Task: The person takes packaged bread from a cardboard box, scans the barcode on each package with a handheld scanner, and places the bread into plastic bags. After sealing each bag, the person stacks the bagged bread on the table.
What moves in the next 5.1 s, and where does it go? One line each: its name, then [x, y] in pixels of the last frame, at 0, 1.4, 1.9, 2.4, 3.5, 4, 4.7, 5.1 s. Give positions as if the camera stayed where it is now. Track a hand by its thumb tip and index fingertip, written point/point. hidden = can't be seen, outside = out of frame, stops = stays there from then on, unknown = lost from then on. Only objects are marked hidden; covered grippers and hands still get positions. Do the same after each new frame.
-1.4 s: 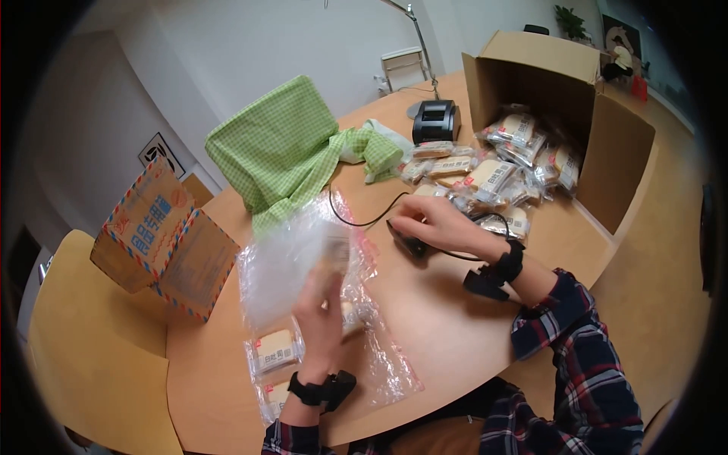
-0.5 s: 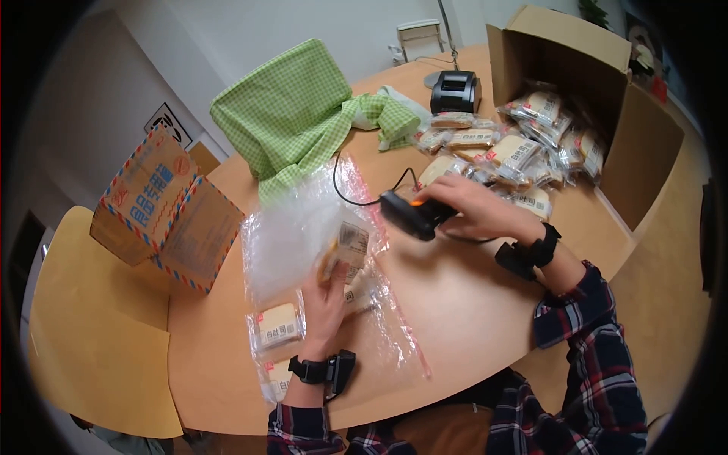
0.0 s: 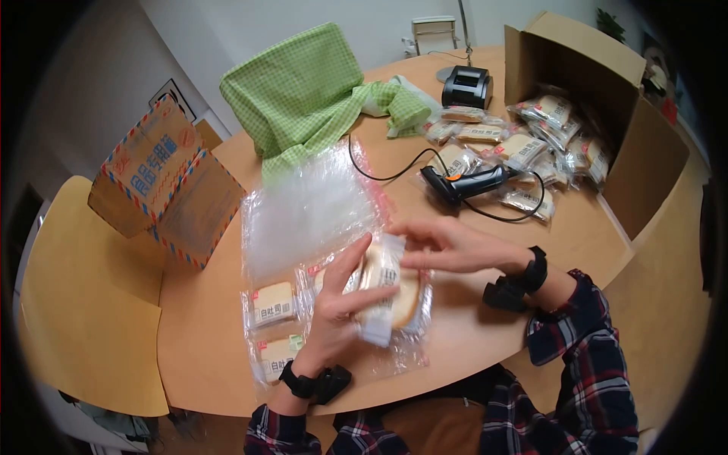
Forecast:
clear plastic bag with red strip: [336, 322] [307, 329] [303, 335] [282, 343] [212, 337] stops
packaged toast slice: [273, 304] [273, 304] [273, 304] [244, 316] [182, 325] stops
packaged toast slice with green sticker: [279, 356] [279, 356] [279, 356] [244, 369] [187, 361] stops
packaged toast slice: [325, 282] [325, 282] [325, 282] [289, 314] [209, 316] stops
packaged toast slice: [390, 290] [355, 355] [336, 356] [306, 362] [217, 354] stops
packaged toast slice with green sticker: [463, 114] [463, 114] [463, 114] [463, 114] [463, 114] [463, 114] [461, 115] [455, 97]
left hand: [389, 308]/[393, 287] [362, 332]/[358, 328] [384, 361]/[359, 317] [355, 374]/[328, 330] [252, 360]/[237, 323] [298, 273]/[290, 242] [319, 240]/[315, 241] [303, 249]/[296, 252]
right hand: [405, 264]/[393, 245] [401, 359]/[375, 338] [373, 367]/[356, 333] [359, 343]/[338, 315] [420, 247]/[417, 234] [485, 137]/[486, 122] [476, 113]/[475, 114] [489, 74]/[490, 74]

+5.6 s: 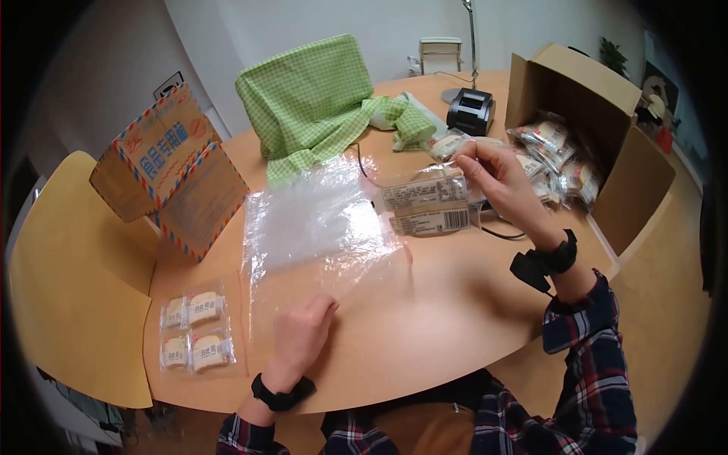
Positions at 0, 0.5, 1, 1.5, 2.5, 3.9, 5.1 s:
black handheld barcode scanner: [461, 200] [461, 200] [455, 193] [410, 250] [462, 195] stops
clear plastic bag with red strip: [330, 293] [345, 296] [345, 296] [345, 296] [347, 301] [315, 312] [365, 300]
packaged toast slice with green sticker: [427, 204] [374, 271] [337, 244] [336, 238] [428, 230] [305, 292] [294, 283]
left hand: [334, 311]/[331, 311] [351, 279]/[351, 260] [331, 267]/[322, 248] [333, 267]/[321, 244] [376, 302]/[364, 279] [373, 312]/[367, 310] [394, 348]/[374, 299]
right hand: [461, 159]/[457, 169] [392, 221]/[388, 226] [440, 217]/[445, 171] [436, 265]/[414, 238] [432, 222]/[434, 210] [363, 319]/[341, 300] [484, 167]/[485, 157]

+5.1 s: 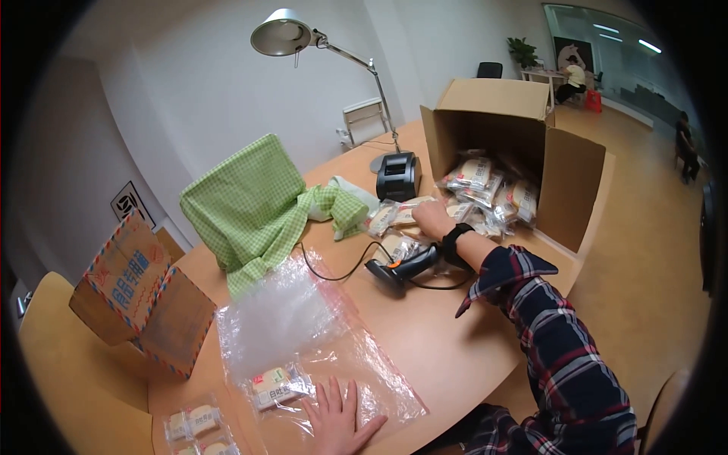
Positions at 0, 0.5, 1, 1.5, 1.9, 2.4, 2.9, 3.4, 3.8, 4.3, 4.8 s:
black handheld barcode scanner: [403, 270] [403, 270] [392, 284] [397, 272] [410, 268] [410, 268] [410, 268] [410, 268] [410, 268] [410, 268] [395, 276]
clear plastic bag with red strip: [330, 389] [330, 389] [330, 389] [330, 389] [330, 389] [322, 399] [311, 408] [317, 407] [335, 396] stops
packaged toast slice: [414, 214] [358, 314] [304, 311] [342, 342] [368, 379] [396, 356] [309, 429] [271, 440] [285, 433] stops
packaged toast slice: [449, 220] [449, 220] [449, 220] [449, 220] [449, 220] [449, 220] [449, 220] [449, 220] [443, 225] [389, 261] [303, 315]
left hand: [382, 420]/[349, 384] [348, 329]/[319, 301] [295, 328]/[291, 319] [322, 363]/[323, 351] [353, 393]/[346, 371] [337, 399]/[332, 398] [341, 400]/[337, 399] [340, 402]/[336, 400] [392, 427]/[367, 387] [369, 368]/[325, 317] [295, 325]/[286, 319]
right hand: [420, 230]/[418, 220] [364, 286]/[359, 283] [410, 299]/[391, 277] [417, 281]/[401, 262] [382, 361]/[371, 353] [393, 327]/[391, 326] [358, 397]/[338, 376] [326, 411]/[321, 407] [422, 233]/[431, 225] [393, 240]/[395, 232] [408, 294]/[396, 269]

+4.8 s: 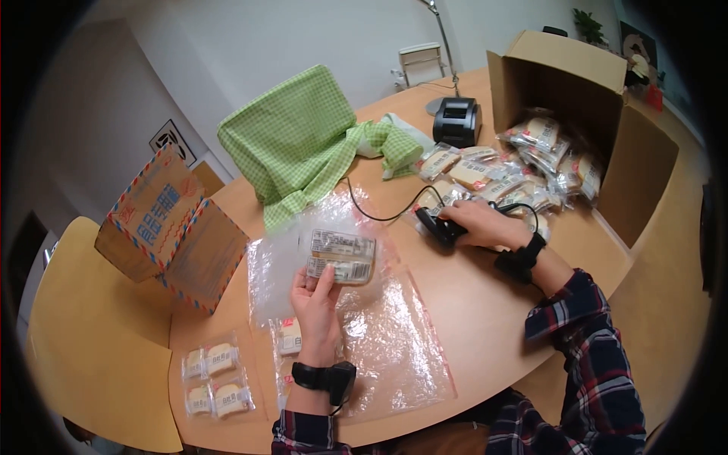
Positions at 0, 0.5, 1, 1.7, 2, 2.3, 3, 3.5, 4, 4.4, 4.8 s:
black handheld barcode scanner: [445, 227] [422, 250] [464, 218] [464, 218] [464, 218] [464, 218] [464, 218] [459, 225] [415, 288] [456, 214] [464, 222]
packaged toast slice: [340, 257] [345, 255] [391, 320] [401, 306] [356, 312] stops
packaged toast slice: [472, 173] [472, 173] [472, 173] [472, 173] [472, 173] [472, 173] [452, 164] [373, 269] [367, 256] [369, 291] [409, 331]
left hand: [330, 269]/[321, 260] [339, 275]/[327, 268] [378, 345]/[378, 332] [384, 345]/[379, 344] [394, 349]/[388, 348] [423, 381]/[413, 341] [400, 349]/[376, 301] [355, 283]/[345, 265] [364, 287]/[344, 256] [340, 313]/[349, 299] [379, 341]/[376, 316]
right hand: [456, 249]/[447, 220] [446, 262]/[431, 239] [400, 300]/[397, 277] [426, 308]/[415, 298] [385, 322]/[390, 315] [430, 212]/[435, 207] [476, 140]/[474, 139] [470, 248]/[456, 216] [442, 301]/[417, 275] [476, 228]/[459, 209] [414, 320]/[414, 301]

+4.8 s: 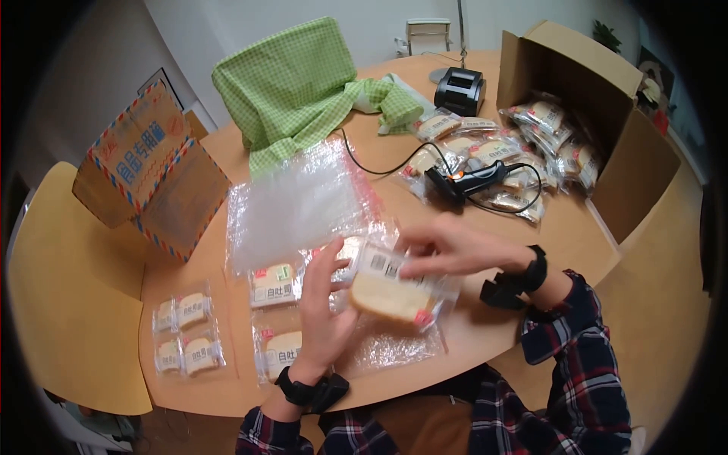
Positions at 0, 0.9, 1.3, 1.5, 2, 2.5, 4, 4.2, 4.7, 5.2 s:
clear plastic bag with red strip: [345, 309] [332, 309] [324, 314] [323, 314] [322, 313] [323, 313] [190, 332] stops
packaged toast slice with green sticker: [274, 284] [274, 284] [274, 284] [274, 284] [274, 284] [274, 284] [164, 312] stops
packaged toast slice: [283, 354] [283, 354] [283, 354] [283, 354] [283, 354] [283, 354] [169, 360] stops
packaged toast slice: [341, 259] [341, 259] [341, 259] [341, 259] [341, 259] [341, 259] [190, 304] stops
packaged toast slice: [398, 287] [456, 249] [400, 297] [396, 299] [375, 319] [366, 327] [198, 351] [203, 350] [198, 353] [195, 350]
left hand: [366, 294]/[366, 265] [375, 319]/[366, 320] [374, 322]/[368, 319] [375, 322]/[370, 319] [378, 326]/[373, 314] [395, 351]/[386, 304] [172, 331]/[155, 307] [218, 350]/[202, 315] [224, 318]/[207, 288] [319, 238]/[314, 231]
right hand: [406, 273]/[406, 255] [478, 256]/[485, 255] [441, 310]/[443, 305] [440, 293]/[435, 273] [426, 333]/[402, 324] [412, 278]/[423, 265] [213, 322]/[216, 296] [254, 290]/[251, 269] [330, 215]/[348, 213] [358, 222]/[364, 219]

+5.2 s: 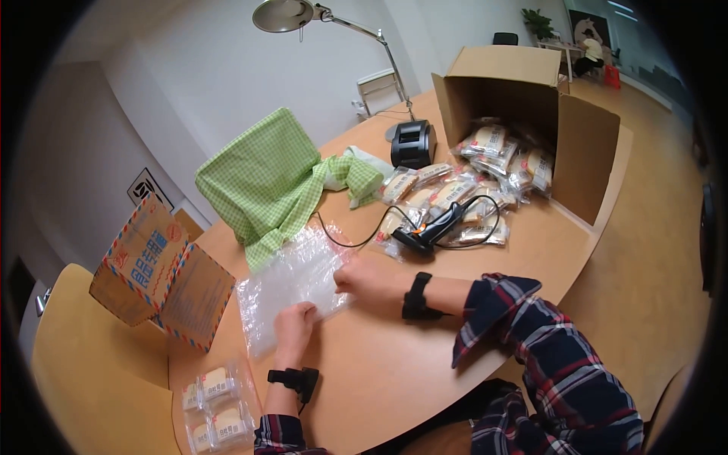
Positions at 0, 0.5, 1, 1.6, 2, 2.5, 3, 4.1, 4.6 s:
black handheld barcode scanner: [429, 233] [429, 233] [429, 233] [429, 233] [419, 235] [421, 247] [397, 306] [445, 231] [445, 231]
clear plastic bag with red strip: [298, 287] [301, 289] [300, 289] [336, 358] [332, 357] [332, 357] [332, 357] [340, 360] [337, 368]
packaged toast slice: [423, 198] [421, 198] [411, 178] [356, 291] [337, 304] [335, 319] [336, 314] [411, 258] [375, 323]
left hand: [318, 313]/[312, 307] [326, 317]/[319, 315] [290, 304]/[291, 302] [344, 357]/[330, 333] [327, 322]/[321, 307] [314, 328]/[318, 327] [318, 327]/[323, 323] [368, 354]/[364, 355] [370, 362]/[369, 357]
right hand: [345, 292]/[349, 289] [411, 221]/[411, 206] [421, 170]/[431, 161] [376, 266]/[374, 248] [423, 261]/[411, 218] [439, 248]/[417, 234] [422, 301]/[394, 289] [415, 255]/[416, 230] [406, 327]/[391, 316]

